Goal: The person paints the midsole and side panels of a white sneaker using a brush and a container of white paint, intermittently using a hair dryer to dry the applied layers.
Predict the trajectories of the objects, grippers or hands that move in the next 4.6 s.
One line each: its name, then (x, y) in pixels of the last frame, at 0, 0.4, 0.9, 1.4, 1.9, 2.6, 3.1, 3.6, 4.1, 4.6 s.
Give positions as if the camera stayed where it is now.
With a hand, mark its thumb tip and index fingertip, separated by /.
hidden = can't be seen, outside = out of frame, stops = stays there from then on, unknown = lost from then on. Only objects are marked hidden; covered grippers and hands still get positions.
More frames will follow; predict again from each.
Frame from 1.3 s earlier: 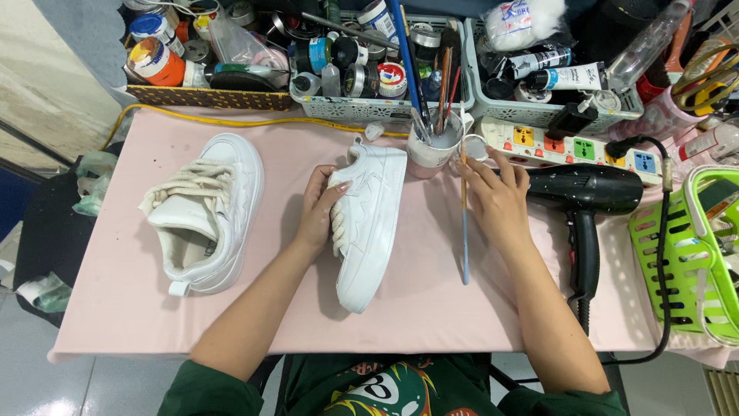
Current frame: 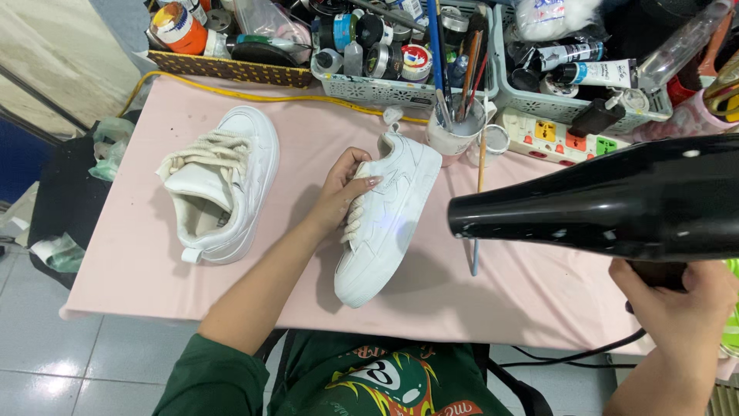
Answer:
black hair dryer: (641, 202) (614, 209) (588, 246) (612, 235) (620, 240) (639, 240) (643, 234) (638, 228) (651, 222) (640, 243)
left hand: (376, 181)/(371, 167) (375, 182)/(371, 167) (375, 181)/(370, 165) (373, 184)/(368, 167) (354, 172)/(366, 168) stops
right hand: (619, 260)/(642, 260) (584, 250)/(608, 241) (571, 262)/(608, 227) (596, 253)/(638, 234) (594, 255)/(648, 233) (610, 257)/(662, 236) (611, 256)/(655, 242) (593, 258)/(636, 242) (599, 247)/(638, 239) (598, 258)/(648, 244)

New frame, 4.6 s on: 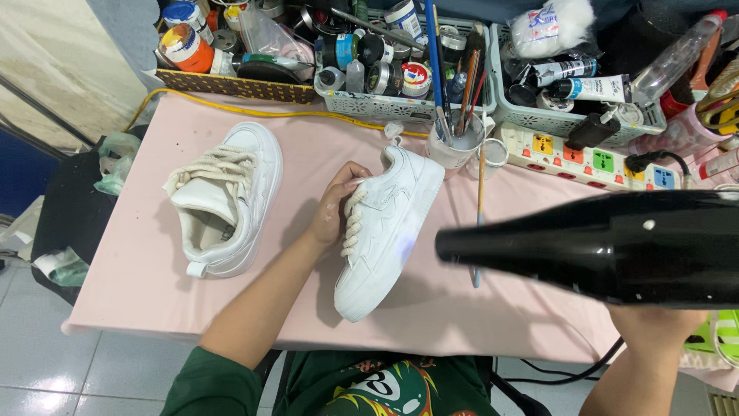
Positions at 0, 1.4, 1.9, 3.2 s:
black hair dryer: (635, 250) (622, 267) (619, 270) (644, 230)
right hand: (595, 265)/(643, 250) (593, 285)/(648, 261) (595, 282)/(652, 261) (599, 253)/(631, 254)

